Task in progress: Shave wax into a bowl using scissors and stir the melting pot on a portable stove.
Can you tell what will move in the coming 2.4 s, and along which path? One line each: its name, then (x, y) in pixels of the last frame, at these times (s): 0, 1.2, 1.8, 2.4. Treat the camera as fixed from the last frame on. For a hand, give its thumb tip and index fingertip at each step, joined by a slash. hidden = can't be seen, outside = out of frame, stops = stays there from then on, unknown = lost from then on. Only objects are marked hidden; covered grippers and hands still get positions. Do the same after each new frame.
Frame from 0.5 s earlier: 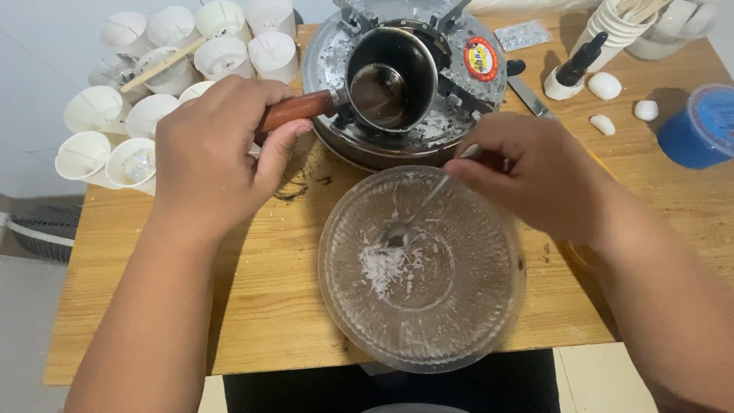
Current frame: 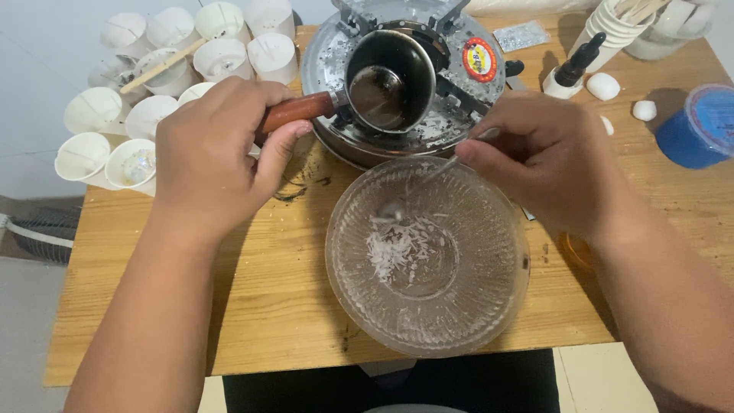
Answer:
small metal pot with wooden handle: (389, 81) (391, 84) (393, 86) (417, 113)
clear plastic bowl: (427, 257) (457, 257) stops
metal spoon: (436, 174) (441, 215) (464, 193) (518, 86)
left hand: (300, 118)/(288, 106) (300, 120)/(293, 106) (300, 122)/(298, 107) (314, 138)/(314, 120)
right hand: (460, 145)/(482, 165) (444, 169)/(431, 182) (480, 135)/(459, 167) (606, 42)/(581, 75)

